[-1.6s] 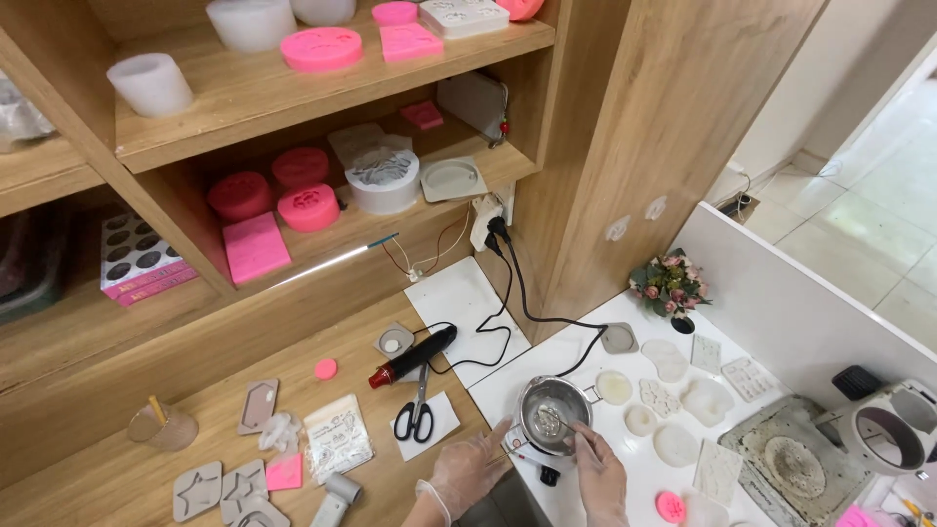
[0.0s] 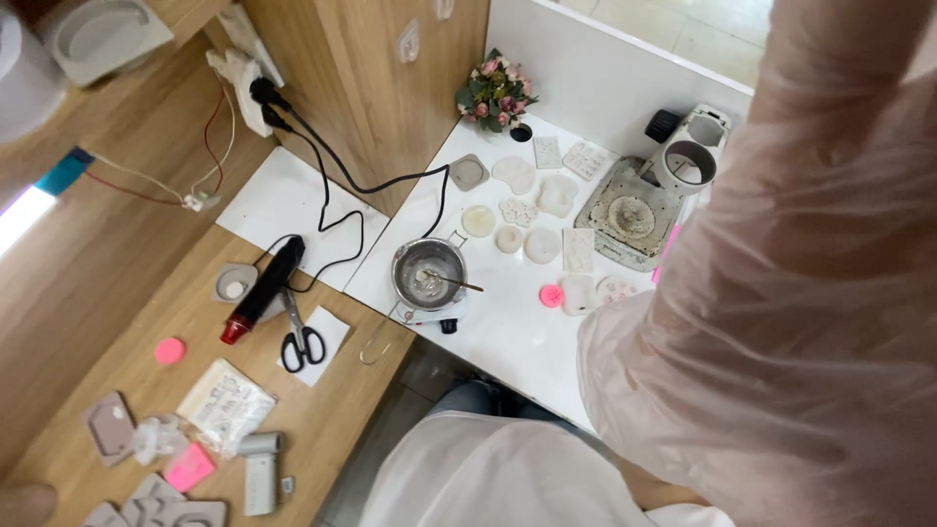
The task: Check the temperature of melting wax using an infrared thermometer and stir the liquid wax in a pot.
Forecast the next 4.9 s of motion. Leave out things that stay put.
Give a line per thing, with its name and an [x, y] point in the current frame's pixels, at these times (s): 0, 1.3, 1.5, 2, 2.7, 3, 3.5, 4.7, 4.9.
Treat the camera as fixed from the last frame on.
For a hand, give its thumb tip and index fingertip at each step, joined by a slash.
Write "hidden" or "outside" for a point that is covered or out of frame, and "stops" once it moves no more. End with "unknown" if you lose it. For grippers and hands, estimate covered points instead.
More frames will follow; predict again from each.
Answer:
right hand: [610, 220]/[651, 168] [621, 180]/[644, 131] [587, 166]/[604, 121] [492, 251]/[509, 228] [515, 265]/[531, 254] [481, 291]/[491, 280] [476, 301]/[486, 277] [463, 264]/[461, 260] [473, 265]/[467, 260]

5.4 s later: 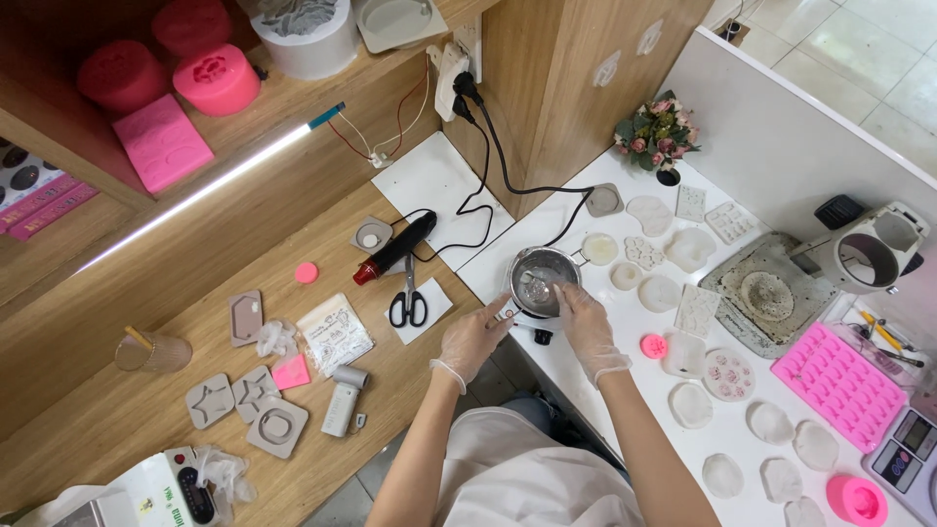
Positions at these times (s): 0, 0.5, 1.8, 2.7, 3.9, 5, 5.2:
right hand: [554, 290]/[557, 294] [554, 301]/[557, 307] [554, 297]/[551, 307] [563, 285]/[558, 289] [587, 287]/[582, 292] [588, 291]/[578, 292] [577, 286]/[572, 288]

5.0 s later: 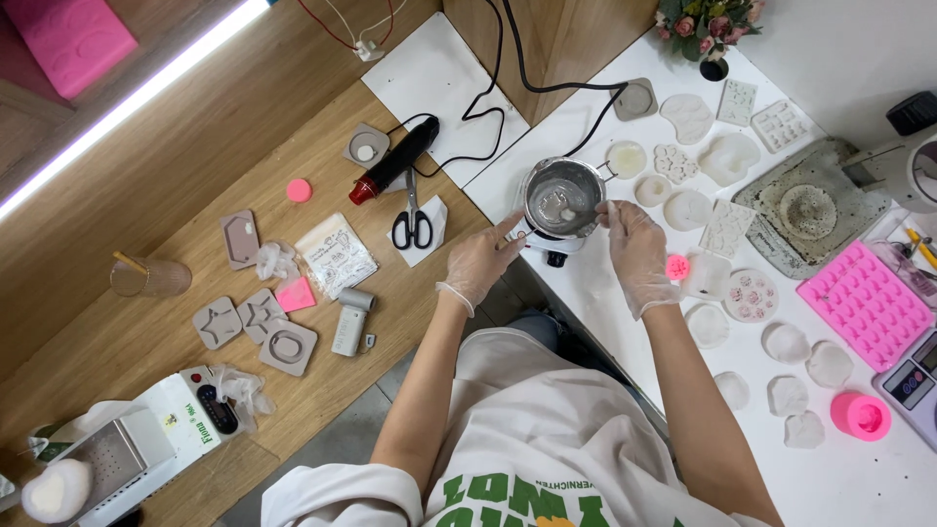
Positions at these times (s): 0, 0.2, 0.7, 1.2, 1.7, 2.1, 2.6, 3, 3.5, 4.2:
right hand: [610, 209]/[599, 211] [598, 203]/[593, 207] [574, 205]/[578, 220] [576, 212]/[574, 221] [593, 244]/[595, 228] [597, 235]/[603, 217] [603, 233]/[609, 216] [605, 235]/[607, 216] [589, 235]/[588, 225] [591, 237]/[595, 245]

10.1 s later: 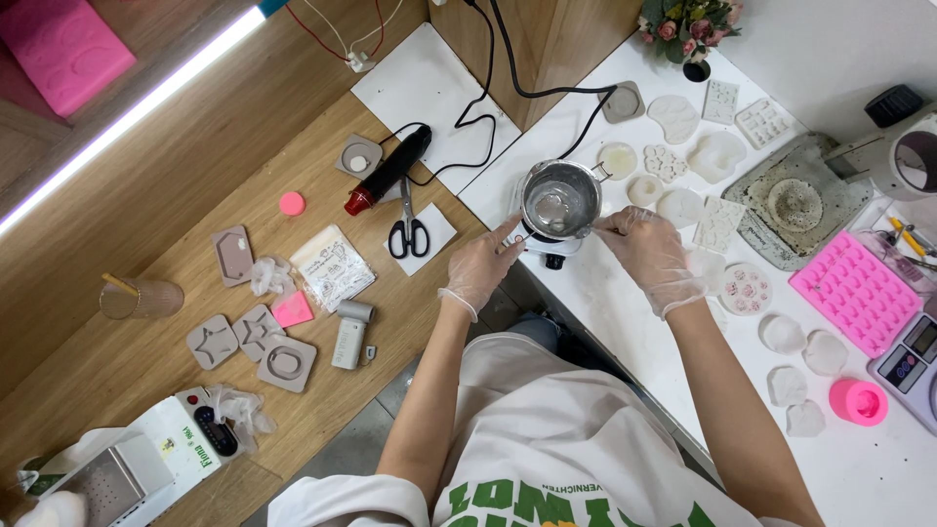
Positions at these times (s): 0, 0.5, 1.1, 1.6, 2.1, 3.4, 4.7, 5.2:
right hand: [598, 229]/[603, 228] [599, 236]/[603, 230] [606, 229]/[612, 224] [602, 224]/[610, 223] [599, 222]/[605, 222] [616, 248]/[616, 239] [588, 236]/[588, 229] [592, 223]/[586, 222]

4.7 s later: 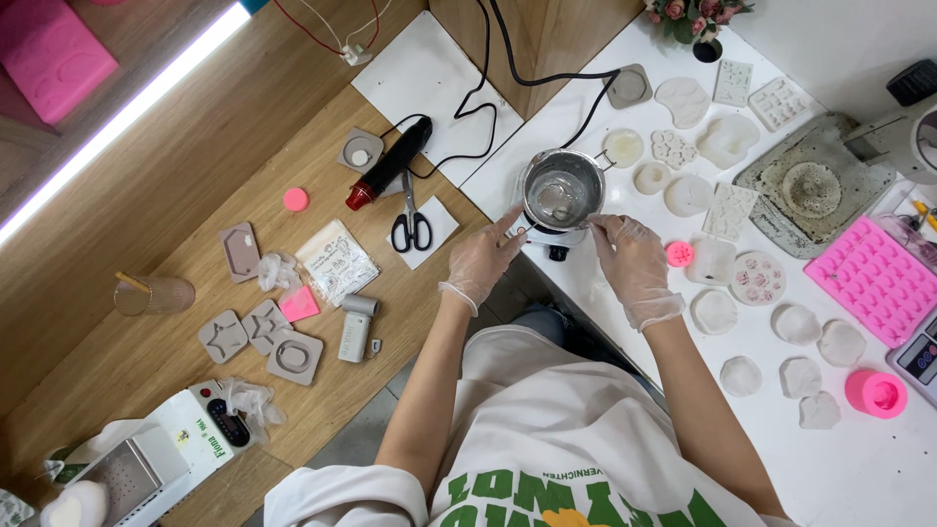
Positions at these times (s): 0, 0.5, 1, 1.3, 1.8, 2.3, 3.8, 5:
long metal stirring spoon: [581, 218] [576, 202] [572, 218] [584, 200] [567, 202] [568, 219] [583, 216] [570, 200]
right hand: [594, 229]/[594, 222] [598, 215]/[591, 215] [588, 236]/[583, 230] [601, 215]/[597, 212] [579, 217]/[577, 206] [580, 239]/[579, 227] [612, 221]/[595, 211] [587, 210]/[597, 218]

